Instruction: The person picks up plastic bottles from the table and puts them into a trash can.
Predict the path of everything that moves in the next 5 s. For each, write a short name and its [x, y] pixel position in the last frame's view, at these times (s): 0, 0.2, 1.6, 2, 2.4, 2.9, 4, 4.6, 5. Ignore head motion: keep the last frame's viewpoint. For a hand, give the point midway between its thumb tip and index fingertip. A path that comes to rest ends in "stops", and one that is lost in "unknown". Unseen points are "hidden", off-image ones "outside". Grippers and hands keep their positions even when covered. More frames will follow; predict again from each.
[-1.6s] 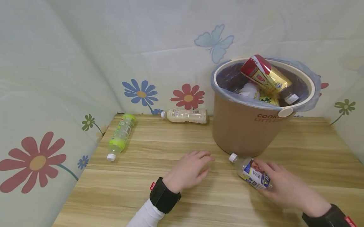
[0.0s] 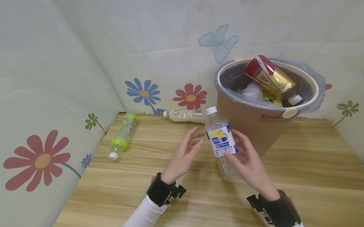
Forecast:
clear bottle with blue and white label: [222, 143] [217, 147] [220, 147] [227, 138] [242, 105] [281, 58] [256, 90] [259, 88] [254, 89]
right hand: [230, 141] [225, 145] [227, 143] [235, 135] [251, 103] [287, 61] [268, 87] [273, 93] [272, 91]

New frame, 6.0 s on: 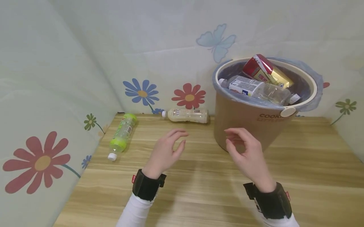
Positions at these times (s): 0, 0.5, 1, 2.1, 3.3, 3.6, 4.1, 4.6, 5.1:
clear bottle with green label: [123, 134] [123, 134] [123, 134] [125, 133] [138, 128] [153, 124] [197, 134] [217, 147] [214, 151]
left hand: [189, 137] [184, 136] [157, 131] [130, 137] [140, 133] [155, 131] [192, 144] [207, 154] [205, 156]
right hand: [228, 135] [215, 143] [211, 144] [212, 145] [212, 145] [214, 144] [221, 134] [227, 132] [221, 137]

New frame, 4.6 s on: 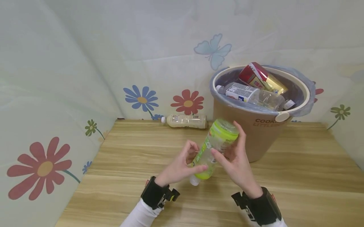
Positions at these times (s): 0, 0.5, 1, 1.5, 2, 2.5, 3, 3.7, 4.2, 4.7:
clear bottle with green label: [213, 150] [210, 154] [209, 155] [212, 151] [223, 125] [254, 71] [270, 53] [252, 65] [243, 69] [241, 70]
left hand: [205, 158] [204, 160] [202, 160] [193, 144] [189, 134] [194, 135] [195, 136] [197, 137] [198, 138] unknown
right hand: [224, 136] [218, 141] [217, 143] [221, 140] [232, 116] [270, 62] [286, 48] [265, 61] [255, 64] [251, 67]

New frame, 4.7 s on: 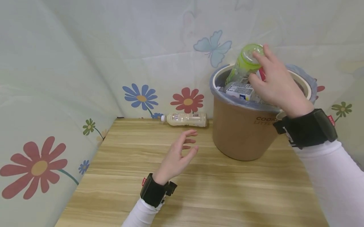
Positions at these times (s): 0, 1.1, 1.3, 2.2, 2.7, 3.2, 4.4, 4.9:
cream milk tea bottle: [185, 119] [185, 119] [185, 119] [185, 119] [186, 119] [184, 128] [191, 142] [190, 138]
right hand: [254, 64] [217, 143] [215, 148] [210, 150] [211, 151] [212, 150] [215, 148] [212, 146]

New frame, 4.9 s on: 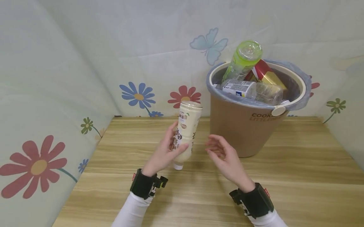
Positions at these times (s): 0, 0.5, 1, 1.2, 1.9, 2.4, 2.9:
cream milk tea bottle: [187, 133] [197, 138] [199, 141] [200, 139] [211, 119] [288, 42] [287, 71]
left hand: [187, 132] [198, 137] [197, 137] [194, 135] stops
right hand: [210, 143] [206, 142] [205, 145] [206, 144] [223, 125] [288, 60] [291, 67]

